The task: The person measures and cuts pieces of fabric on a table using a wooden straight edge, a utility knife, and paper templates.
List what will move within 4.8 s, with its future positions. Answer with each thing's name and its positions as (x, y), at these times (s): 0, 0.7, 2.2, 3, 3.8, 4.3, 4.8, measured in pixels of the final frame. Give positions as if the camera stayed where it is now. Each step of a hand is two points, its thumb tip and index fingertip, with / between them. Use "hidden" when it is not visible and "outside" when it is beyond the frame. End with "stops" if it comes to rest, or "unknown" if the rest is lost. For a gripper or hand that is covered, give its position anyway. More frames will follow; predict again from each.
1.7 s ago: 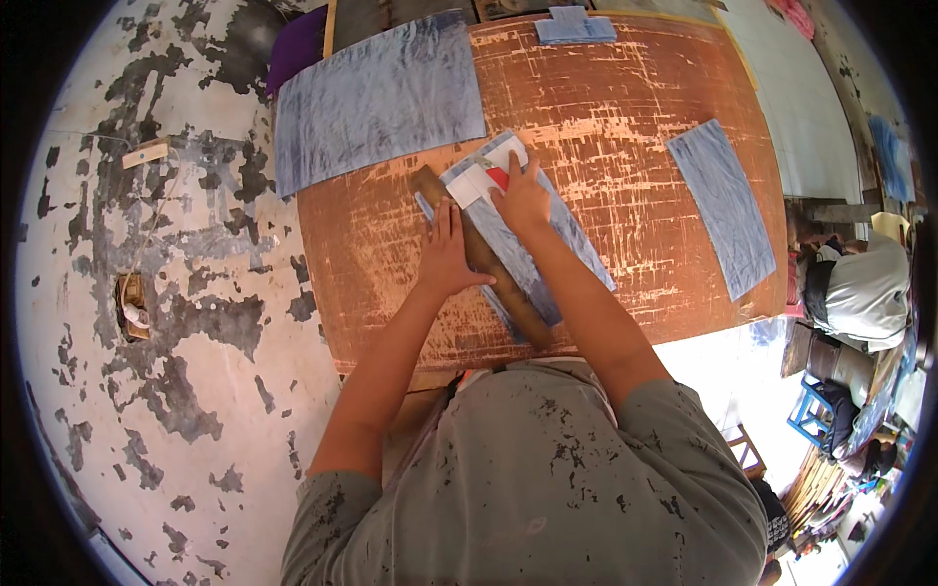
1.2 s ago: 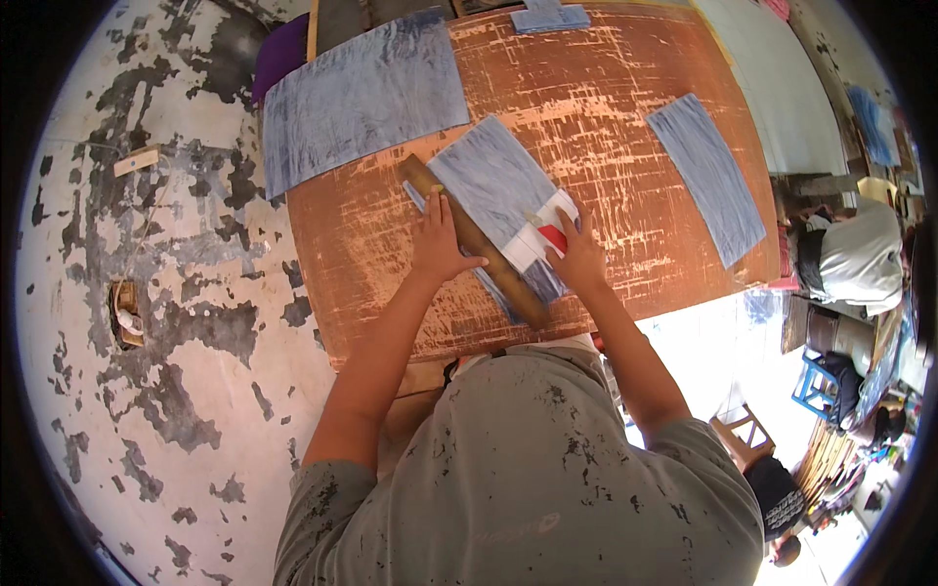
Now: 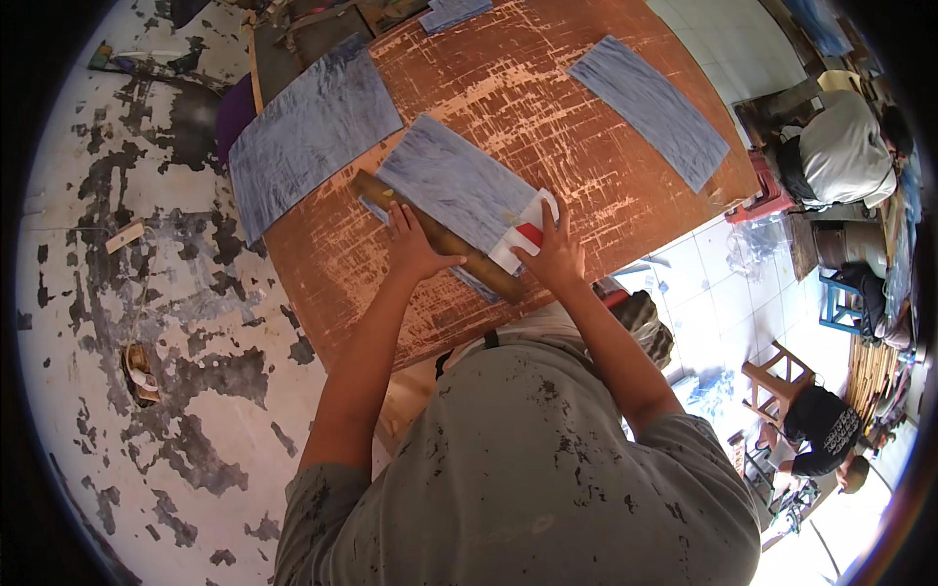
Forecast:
white paper template: (522, 234) (520, 238) (520, 240) (484, 211) (414, 160) stops
red utility knife: (529, 233) (528, 233) (531, 229) (496, 200) (424, 149) (426, 151) (419, 153)
right hand: (516, 250)/(547, 201) (514, 254)/(545, 205) (522, 248)/(548, 206) (486, 217)/(511, 175) (417, 165)/(438, 124) (417, 169)/(442, 128) (406, 178)/(435, 124)

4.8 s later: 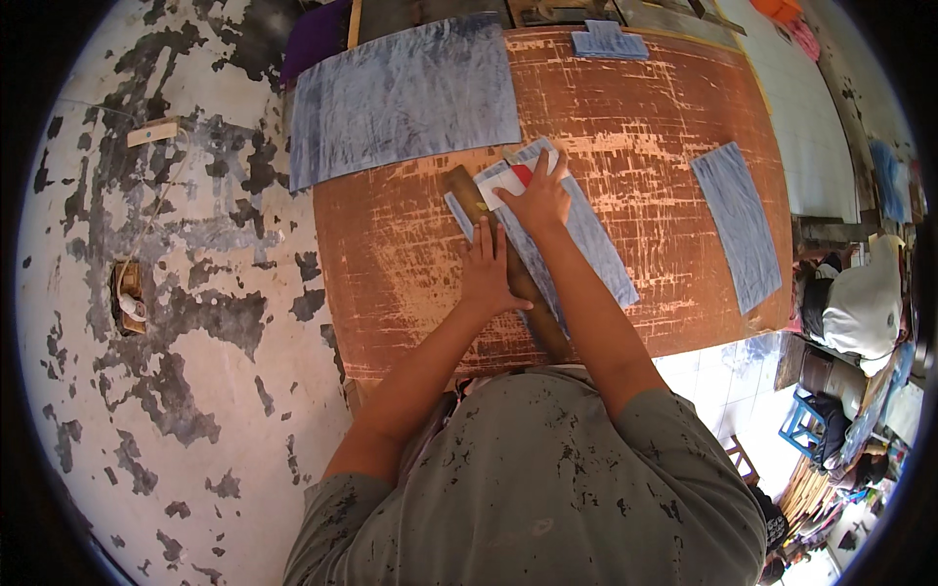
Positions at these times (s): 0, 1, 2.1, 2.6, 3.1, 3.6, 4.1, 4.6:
white paper template: (509, 176) (509, 175) (509, 176) (514, 184) (559, 253) (585, 298) (587, 303) (589, 304)
red utility knife: (522, 173) (521, 171) (521, 171) (523, 177) (566, 245) (590, 288) stops
right hand: (499, 193)/(549, 150) (500, 193)/(553, 151) (499, 191)/(549, 150) (501, 197)/(552, 155) (545, 266)/(595, 224) (568, 305)/(619, 266) stops

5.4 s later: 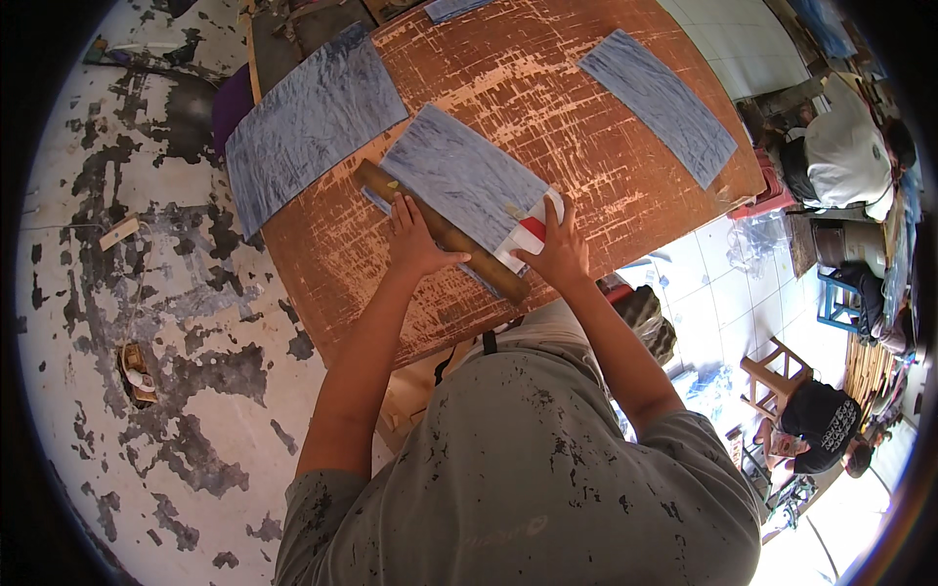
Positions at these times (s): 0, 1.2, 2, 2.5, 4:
white paper template: (525, 234) (596, 165) stops
red utility knife: (532, 227) (604, 162) (401, 166) (402, 170) (553, 296)
right hand: (517, 254)/(550, 198) (592, 176)/(617, 139) (406, 193)/(414, 171) (406, 193)/(414, 173) (568, 312)/(568, 303)

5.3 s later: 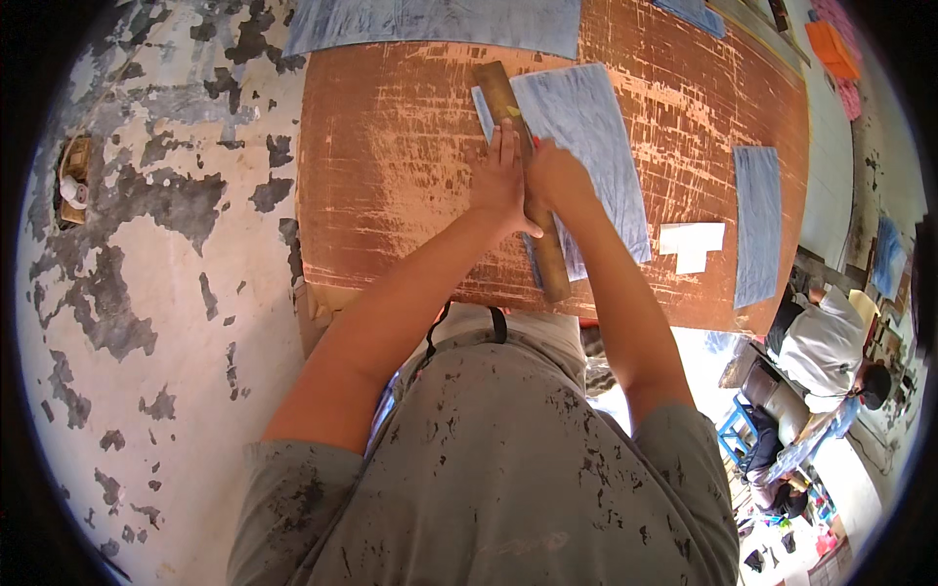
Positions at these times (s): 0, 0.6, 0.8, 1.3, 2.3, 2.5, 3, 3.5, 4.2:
red utility knife: (535, 142) (575, 302) (578, 306) (526, 93) (579, 306) (582, 304) (526, 90) (542, 156) (578, 301)
right hand: (533, 163)/(544, 157) (573, 313)/(579, 312) (581, 317)/(586, 319) (517, 117)/(537, 107) (576, 316)/(586, 317) (583, 313)/(591, 317) (517, 107)/(536, 105) (537, 165)/(552, 167) (577, 308)/(584, 310)

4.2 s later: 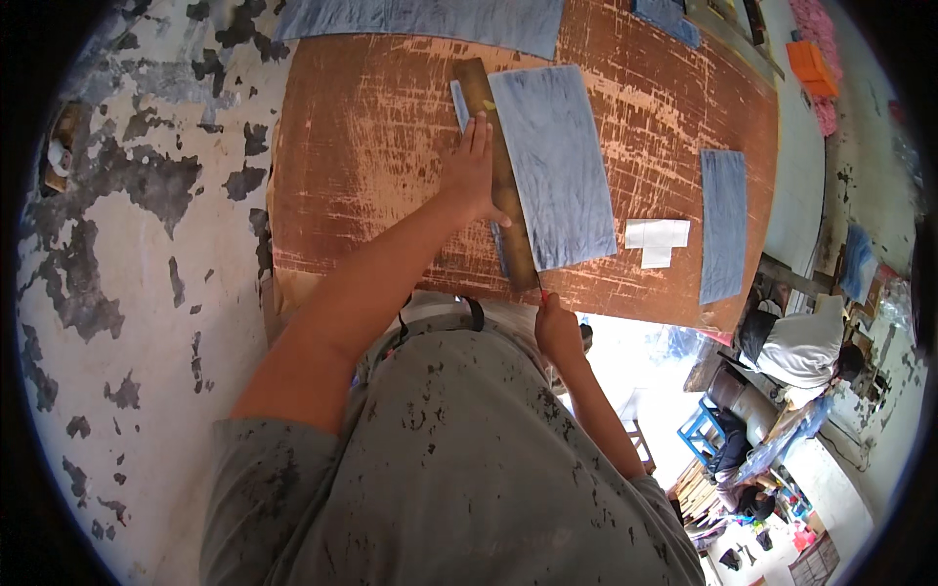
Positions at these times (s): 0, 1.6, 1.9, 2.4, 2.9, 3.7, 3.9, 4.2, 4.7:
red utility knife: (544, 294) (534, 241) (545, 295) (532, 155) (501, 95) (545, 300) (548, 298) (522, 123) (500, 106)
right hand: (542, 301)/(549, 304) (527, 248)/(537, 252) (541, 301)/(547, 304) (529, 168)/(541, 175) (494, 110)/(507, 112) (541, 306)/(549, 310) (548, 308)/(557, 312) (517, 136)/(529, 145) (497, 117)/(511, 122)

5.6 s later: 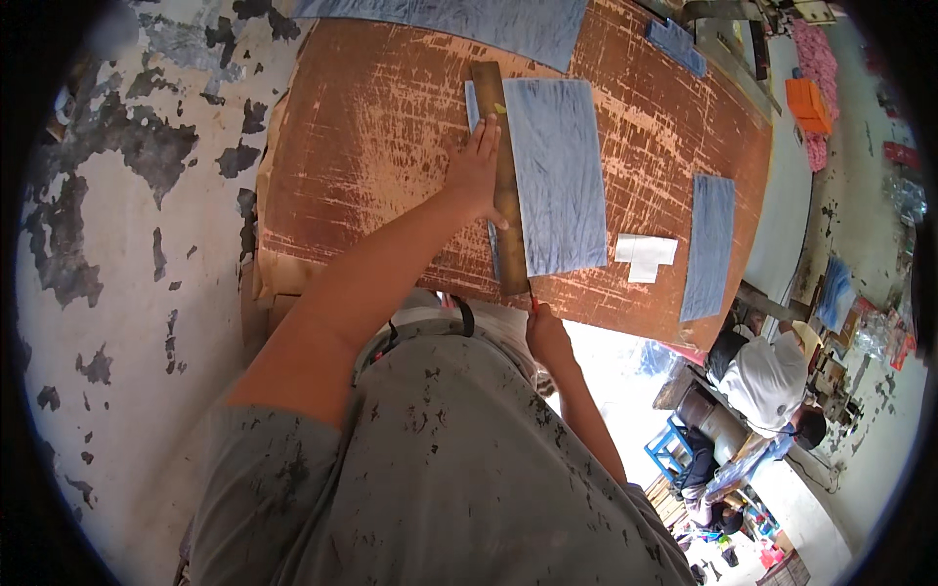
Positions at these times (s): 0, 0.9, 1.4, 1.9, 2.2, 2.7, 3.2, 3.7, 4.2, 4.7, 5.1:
red utility knife: (533, 303) (515, 136) (531, 283) (544, 198) (510, 88) (518, 161) (530, 291) (543, 215) (508, 94) (512, 106) (508, 94)
right hand: (535, 310)/(541, 316) (507, 148)/(517, 153) (527, 292)/(533, 297) (536, 201)/(543, 215) (502, 99)/(513, 115) (509, 167)/(519, 171) (527, 297)/(533, 302) (536, 219)/(546, 231) (496, 111)/(509, 123) (503, 124)/(513, 135) (496, 111)/(504, 119)

